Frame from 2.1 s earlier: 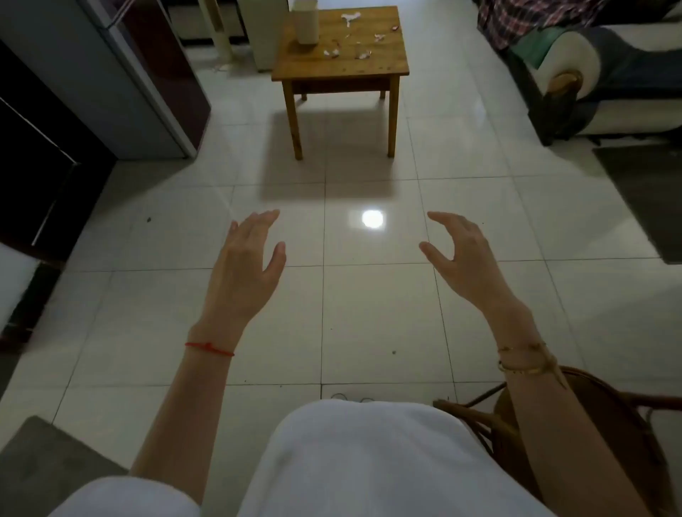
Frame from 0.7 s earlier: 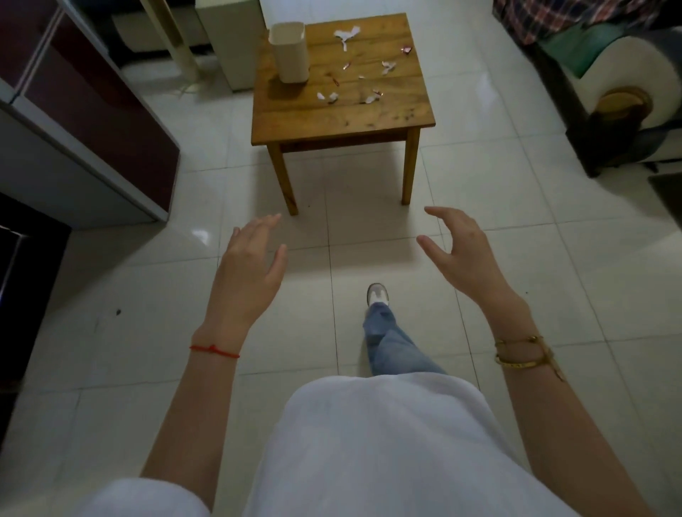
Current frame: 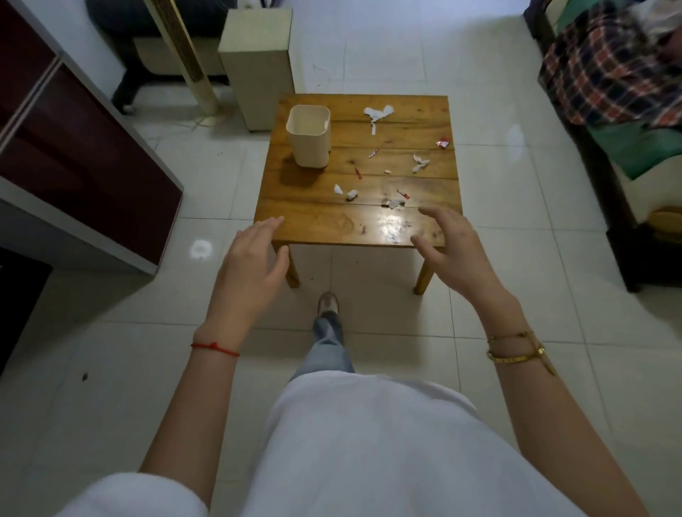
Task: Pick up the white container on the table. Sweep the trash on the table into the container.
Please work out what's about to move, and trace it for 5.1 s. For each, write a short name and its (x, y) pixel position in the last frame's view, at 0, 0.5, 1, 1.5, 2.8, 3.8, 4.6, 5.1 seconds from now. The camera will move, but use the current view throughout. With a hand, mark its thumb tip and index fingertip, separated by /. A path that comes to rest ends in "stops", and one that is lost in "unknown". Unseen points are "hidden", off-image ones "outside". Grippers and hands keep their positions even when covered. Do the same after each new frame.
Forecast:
white plastic container: (309, 135) (309, 135) (309, 135) (310, 142) (384, 244) (382, 278) (369, 274) (365, 271)
short red and white wrapper strip: (403, 194) (403, 194) (403, 194) (403, 194) (403, 194) (397, 196) (361, 264) (354, 259)
left hand: (285, 247)/(280, 216) (270, 103)/(267, 89) (290, 110)/(279, 104) (295, 130)/(293, 130) (363, 235)/(365, 234) (364, 273)/(366, 271) (352, 270)/(353, 268) (346, 266)/(347, 261)
right hand: (415, 237)/(420, 210) (366, 111)/(374, 95) (353, 104)/(361, 97) (351, 127)/(357, 120) (411, 191)/(412, 181) (394, 212)/(394, 199) (374, 218)/(372, 206) (352, 212)/(345, 200)

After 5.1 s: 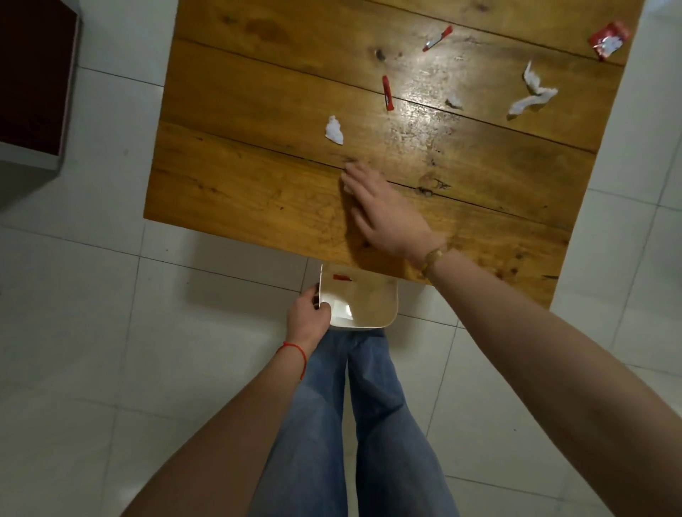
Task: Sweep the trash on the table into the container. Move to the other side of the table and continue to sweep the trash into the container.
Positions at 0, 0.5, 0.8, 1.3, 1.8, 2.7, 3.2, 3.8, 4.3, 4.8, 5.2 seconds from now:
white plastic container: (358, 296) (353, 294) (353, 291) (349, 292) (353, 292) (360, 328) (419, 351) outside outside outside outside
red wrapper strip: (388, 93) (388, 93) (388, 93) (388, 93) (384, 88) (348, 317) hidden hidden hidden hidden hidden
left hand: (323, 305)/(330, 287) (318, 303)/(324, 284) (317, 299)/(323, 280) (318, 297)/(324, 282) (318, 302)/(323, 283) (320, 349)/(325, 329) (358, 366)/(360, 324) (640, 363)/(624, 321) outside outside outside
right hand: (354, 209)/(346, 173) (355, 245)/(339, 207) (333, 157)/(331, 121) (353, 304)/(334, 276) (374, 129)/(384, 94) (397, 329)/(395, 296) (537, 418)/(534, 372) outside outside outside outside

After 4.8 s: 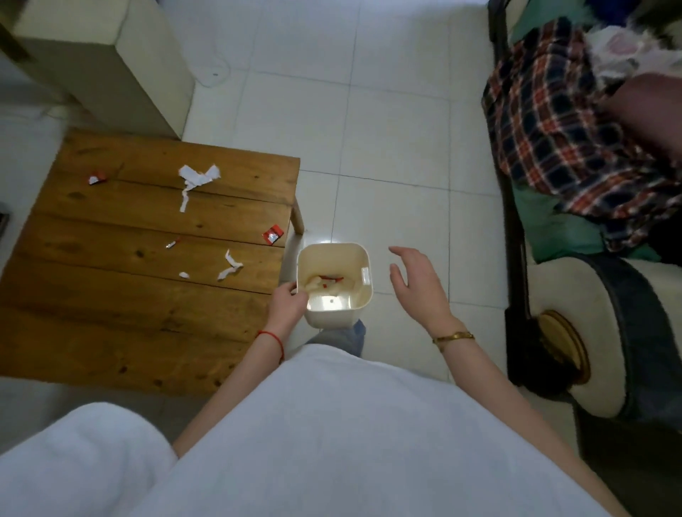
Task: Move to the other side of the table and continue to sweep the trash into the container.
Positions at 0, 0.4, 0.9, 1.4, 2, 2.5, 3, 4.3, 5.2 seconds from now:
white plastic container: (334, 282) (313, 223) (313, 226) (316, 243) (305, 255) (303, 258) (301, 266) (297, 268) (310, 249)
red square candy wrapper: (273, 235) (273, 235) (273, 235) (273, 235) (287, 251) (310, 262) (309, 270) (304, 271) (321, 261)
tiny white paper bit: (184, 275) (184, 275) (184, 275) (184, 275) (184, 275) (184, 275) (184, 275) (249, 287) hidden
left hand: (303, 295)/(307, 285) (291, 242)/(288, 234) (309, 251)/(302, 248) (319, 264)/(310, 265) (310, 273)/(304, 274) (308, 278)/(301, 277) (306, 285)/(299, 284) (301, 289)/(292, 291) (313, 275)/(304, 271)
right hand: (394, 266)/(393, 250) (349, 175)/(341, 167) (298, 166)/(286, 163) (277, 207)/(261, 207) (300, 237)/(284, 244) (243, 257)/(222, 259) (304, 256)/(289, 266) (266, 274)/(247, 282) (300, 217)/(284, 214)

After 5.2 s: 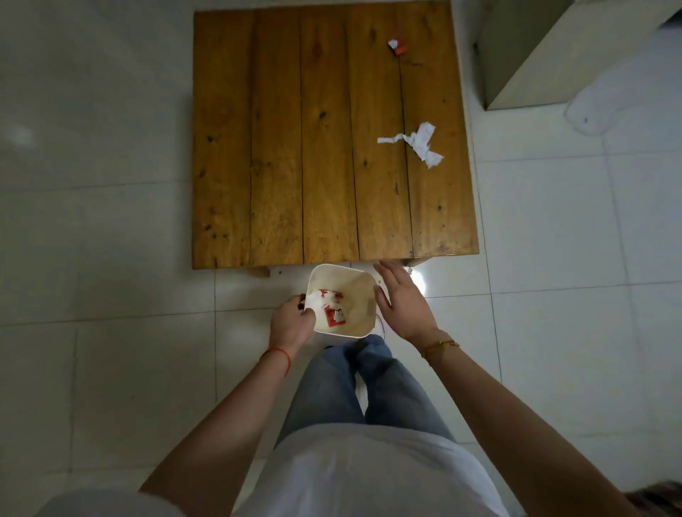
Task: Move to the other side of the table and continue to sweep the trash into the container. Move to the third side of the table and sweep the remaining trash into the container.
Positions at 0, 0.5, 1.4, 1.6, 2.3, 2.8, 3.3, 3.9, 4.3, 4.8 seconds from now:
white plastic container: (341, 302) (403, 307) (681, 232) (681, 189) (625, 49) (574, 74) (513, 123) (481, 142) (487, 135) (500, 102)
large torn white tissue: (421, 143) (421, 143) (421, 143) (421, 143) (421, 143) (421, 143) (421, 143) (429, 150) (484, 135) (494, 108)
red square candy wrapper: (335, 316) (397, 326) outside outside (646, 58) (595, 72) (526, 120) (490, 141) (500, 122) (514, 97)
left hand: (307, 313)/(315, 299) (364, 306)/(375, 301) (649, 225)/(638, 220) (653, 187)/(640, 186) (615, 70)/(601, 72) (583, 98)/(563, 106) (525, 143)/(508, 151) (489, 161)/(477, 167) (498, 150)/(488, 157) (510, 121)/(497, 127)
right hand: (374, 284)/(377, 262) (455, 300)/(464, 276) outside outside outside outside (475, 75)/(451, 80) (445, 127)/(423, 134) (509, 113)/(491, 127) (487, 58)/(464, 59)

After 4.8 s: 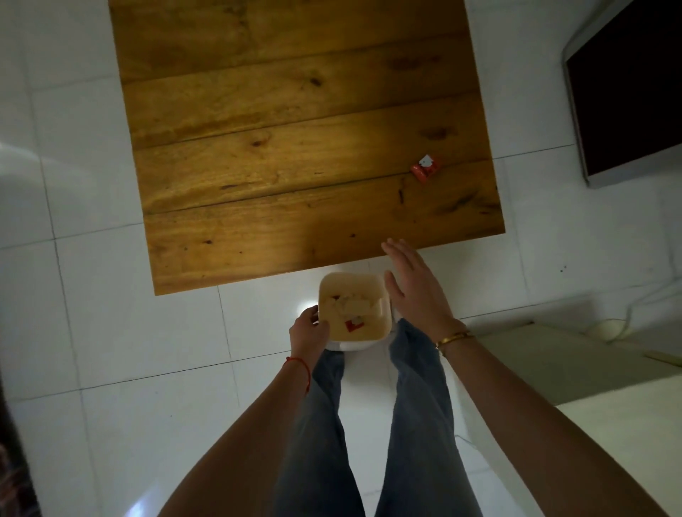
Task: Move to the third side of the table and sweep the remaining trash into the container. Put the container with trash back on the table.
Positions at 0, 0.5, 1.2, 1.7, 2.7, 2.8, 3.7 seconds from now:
white plastic container: (355, 309) (424, 283) (443, 276) (463, 298) (592, 136) (622, 107) (471, 20)
large torn white tissue: (357, 307) (418, 281) (435, 270) hidden hidden hidden hidden
red square candy wrapper: (355, 323) (427, 293) (451, 282) (473, 312) (618, 158) (654, 126) (503, 12)
crumpled red and white wrapper: (424, 167) (424, 167) (424, 234) (447, 292) (543, 141) (567, 118) (440, 47)
left hand: (323, 320)/(326, 310) (399, 302)/(403, 291) (426, 294)/(416, 283) (442, 324)/(432, 309) (574, 182)/(539, 172) (616, 155)/(573, 151) (493, 61)/(467, 73)
right hand: (386, 271)/(386, 243) (450, 188)/(446, 160) (452, 242)/(434, 225) (501, 282)/(491, 256) outside outside outside

